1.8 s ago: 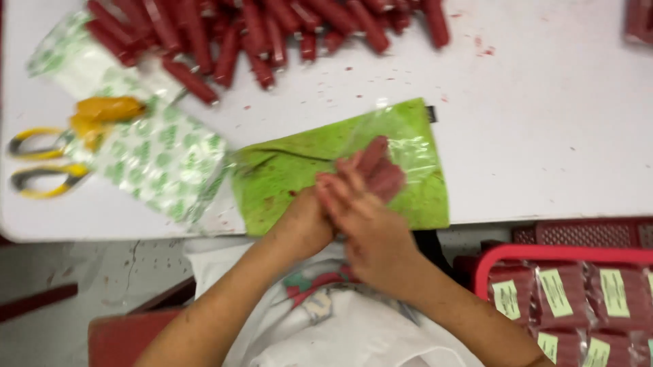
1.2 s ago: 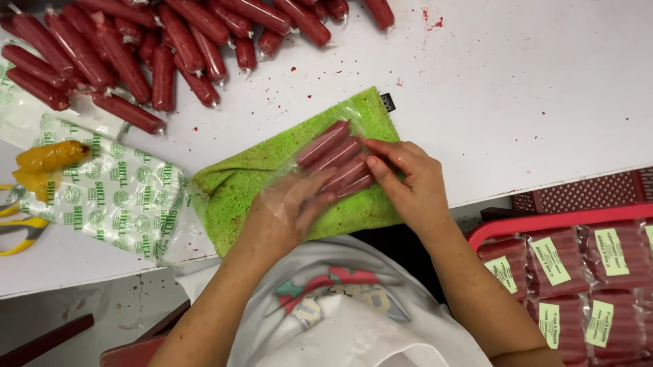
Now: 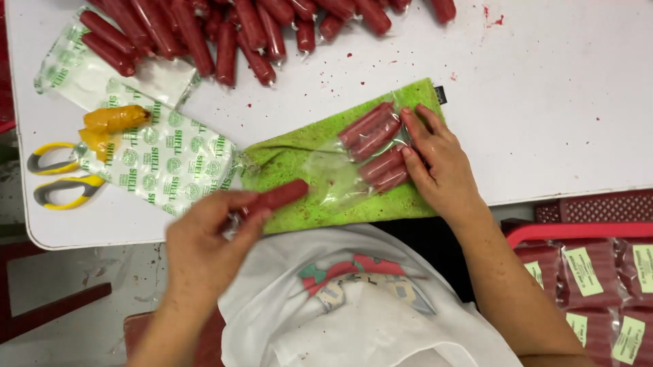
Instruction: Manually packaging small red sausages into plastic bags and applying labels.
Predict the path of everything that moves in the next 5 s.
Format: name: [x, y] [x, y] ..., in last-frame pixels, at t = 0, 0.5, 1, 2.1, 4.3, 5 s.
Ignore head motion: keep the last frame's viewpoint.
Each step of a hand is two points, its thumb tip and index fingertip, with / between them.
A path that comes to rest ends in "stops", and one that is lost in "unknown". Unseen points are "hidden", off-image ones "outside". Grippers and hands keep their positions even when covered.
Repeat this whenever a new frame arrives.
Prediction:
clear plastic bag: [359, 155] [377, 150] [392, 142] [395, 122] [374, 143] [377, 158]
bunch of red sausages: [375, 146] [382, 146] [398, 135] [401, 110] [393, 132] [405, 153]
red sausage: [273, 199] [374, 159] [393, 138] [402, 106] [394, 140] [404, 154]
pale green paper label: hidden hidden hidden hidden [381, 190] [355, 166]
left hand: [267, 211]/[258, 194] [371, 176]/[366, 171] [357, 165]/[362, 167] [353, 190]/[348, 184] [358, 204]/[360, 184] [346, 173]/[337, 176]
right hand: [406, 149]/[404, 112] [405, 151]/[411, 105] [435, 107]/[399, 73] [367, 145]/[363, 136] [406, 200]/[387, 196] [404, 203]/[404, 110]

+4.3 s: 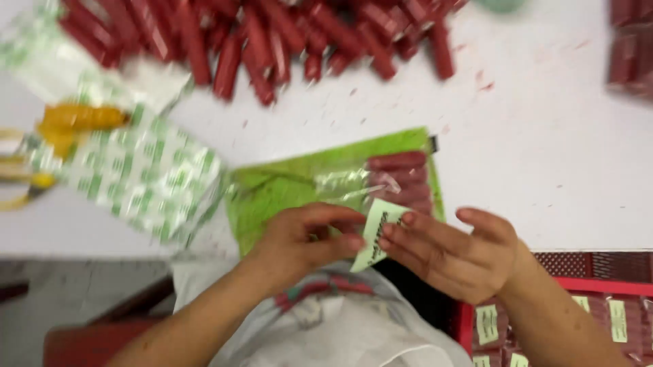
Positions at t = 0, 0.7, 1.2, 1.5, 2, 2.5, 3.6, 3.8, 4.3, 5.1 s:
clear plastic bag: [372, 183] [373, 199] [395, 192] [382, 197] [425, 247] [449, 235] hidden hidden hidden hidden
bunch of red sausages: [400, 181] [400, 197] [408, 191] [414, 199] [434, 238] [473, 252] hidden hidden hidden hidden
pale green paper label: [377, 234] [347, 201] [396, 187] [399, 193] hidden hidden hidden hidden hidden hidden
left hand: [350, 244]/[353, 222] [337, 207]/[327, 209] [384, 186]/[385, 189] [344, 232]/[339, 218] [380, 288]/[374, 190] [432, 286]/[445, 251] [349, 219]/[352, 200] [350, 210]/[365, 196] [181, 229]/[163, 199] [172, 294]/[173, 168]
right hand: [406, 251]/[387, 244] [391, 245]/[404, 156] [393, 240]/[389, 175] [379, 162]/[369, 143] [463, 231]/[463, 230] [457, 222]/[494, 168] outside outside/[633, 100] [243, 261]/[210, 256] [290, 226]/[265, 221]

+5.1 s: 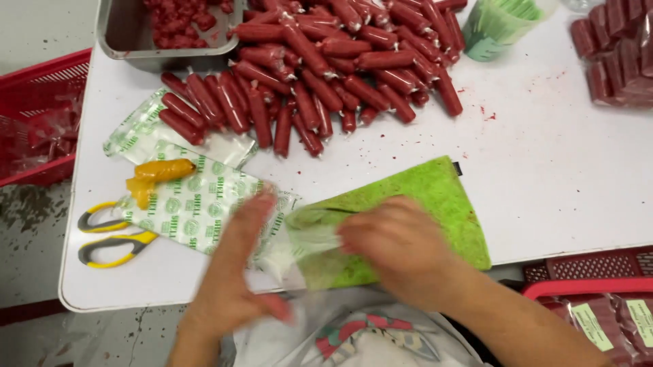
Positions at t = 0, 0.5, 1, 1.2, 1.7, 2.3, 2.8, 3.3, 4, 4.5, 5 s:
clear plastic bag: [306, 250] [420, 214] [453, 188] [464, 188] [486, 195] [463, 179] [470, 190] [446, 197] [463, 200] [446, 205] [423, 212]
bunch of red sausages: hidden [296, 126] [337, 164] [371, 200] [375, 212] [375, 212] [371, 197] [408, 264] [398, 239] [402, 232] [420, 209]
left hand: [297, 300]/[283, 203] [347, 149]/[325, 129] [367, 183]/[359, 163] [406, 187]/[364, 157] [361, 140]/[375, 110] [396, 57]/[408, 56] [391, 222]/[405, 201] [412, 283]/[410, 240] [425, 245]/[413, 210] [405, 281]/[403, 214] [414, 249]/[412, 209]
right hand: [372, 241]/[349, 240] [453, 174]/[457, 159] [438, 233]/[436, 226] [456, 228]/[452, 222] [457, 230]/[457, 216] [469, 240]/[450, 222] [459, 239]/[448, 226] [422, 247]/[414, 215] [426, 246]/[412, 212] [408, 263]/[395, 223] [472, 220]/[467, 206]

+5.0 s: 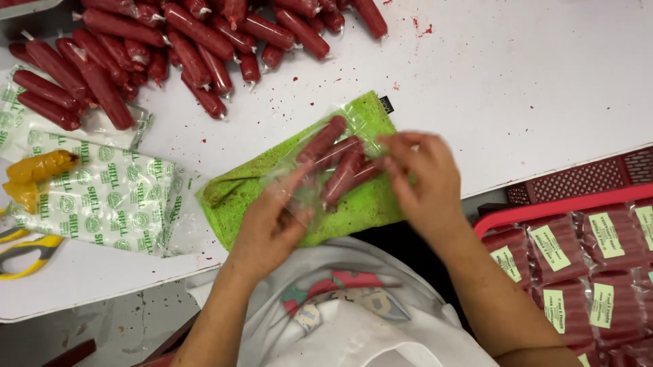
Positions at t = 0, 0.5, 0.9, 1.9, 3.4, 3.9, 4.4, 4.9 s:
clear plastic bag: [324, 168] [316, 170] [311, 172] [314, 174] [313, 174] [320, 169] [315, 159] [309, 169]
bunch of red sausages: [340, 161] [329, 165] [329, 164] [332, 162] [329, 163] [330, 165] [321, 151] [317, 156]
red sausage: hidden outside outside [241, 189] [258, 241] [311, 184] [325, 163] [329, 158]
left hand: [321, 211]/[314, 166] [316, 205]/[320, 191] [263, 13]/outside [238, 239]/[232, 217] [261, 251]/[252, 231] [286, 208]/[293, 197] [292, 200]/[314, 163] [272, 218]/[276, 213]
right hand: [378, 168]/[370, 153] [356, 166]/[351, 146] [354, 163]/[345, 130] [357, 167]/[350, 133] [358, 168]/[352, 129] [359, 169]/[352, 129] [339, 182]/[316, 148] [314, 216]/[294, 191]

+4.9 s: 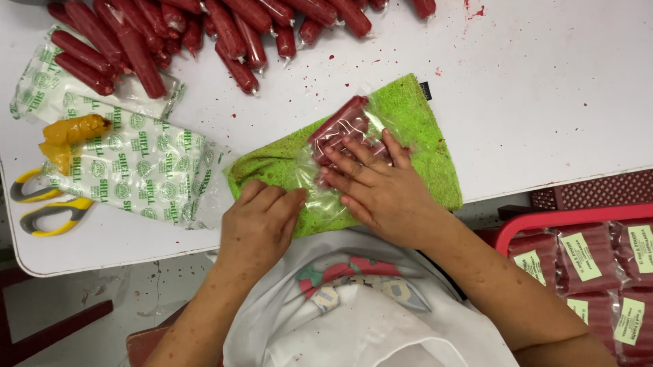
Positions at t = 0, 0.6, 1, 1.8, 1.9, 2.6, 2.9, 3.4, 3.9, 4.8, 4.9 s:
clear plastic bag: [342, 153] [376, 150] [370, 145] [362, 138] [364, 141] [385, 155] [378, 151] [385, 155] [381, 150] [384, 144] [384, 144]
bunch of red sausages: [347, 141] [379, 128] [371, 134] [363, 121] [364, 124] [396, 136] [407, 149] [408, 154] [411, 153] stops
red sausage: [363, 142] [368, 136] [371, 132] [363, 120] [365, 117] [396, 136] [402, 151] [405, 155] [409, 154] [409, 146] [409, 146]
green cloth: [345, 166] [345, 166] [345, 166] [345, 166] [345, 166] [345, 166] [345, 166] [335, 171] [336, 172] [321, 155] [321, 155]
left hand: [299, 200]/[303, 195] [358, 146]/[351, 124] [346, 201]/[334, 187] [350, 185]/[345, 148] [375, 168]/[361, 138] [371, 180]/[369, 167] [356, 198]/[302, 135] [355, 148]/[360, 97] [307, 94]/[317, 98] [323, 185]/[315, 138] [320, 189]/[312, 141]
right hand: [343, 201]/[324, 174] [383, 120]/[354, 85] [351, 191]/[338, 164] [399, 191]/[389, 176] [396, 195]/[386, 189] [403, 117]/[383, 102] [397, 141]/[393, 105] [390, 196]/[404, 120] [391, 188]/[418, 114] [386, 188]/[413, 112] [389, 189]/[409, 110]

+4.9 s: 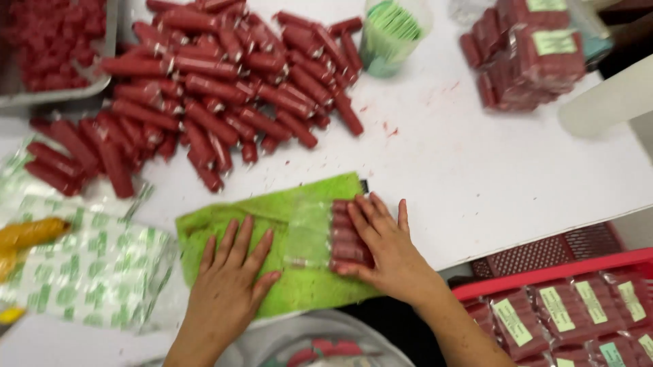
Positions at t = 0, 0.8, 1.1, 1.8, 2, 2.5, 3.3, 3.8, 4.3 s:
clear plastic bag: [329, 234] [329, 234] [329, 234] [329, 234] [329, 234] [328, 220] [352, 237] [347, 238] [357, 246]
bunch of red sausages: [351, 236] [351, 236] [351, 236] [351, 236] [351, 236] [356, 225] [361, 236] [363, 236] [367, 250]
pale green paper label: hidden hidden hidden hidden outside [279, 182] [365, 238] [369, 247] [388, 259]
left hand: [277, 275]/[271, 232] [258, 276]/[242, 248] [256, 274]/[241, 248] [253, 276]/[240, 249] [239, 282]/[222, 254] [268, 199]/[267, 195] [354, 239]/[351, 238] [318, 249]/[330, 216] [326, 302]/[319, 276]
right hand: [340, 271]/[350, 205] [400, 29]/[394, 20] [399, 29]/[395, 15] [390, 1]/outside outside [339, 243]/[339, 175] [360, 291]/[357, 197] [355, 286]/[337, 207] [372, 216]/[368, 213]

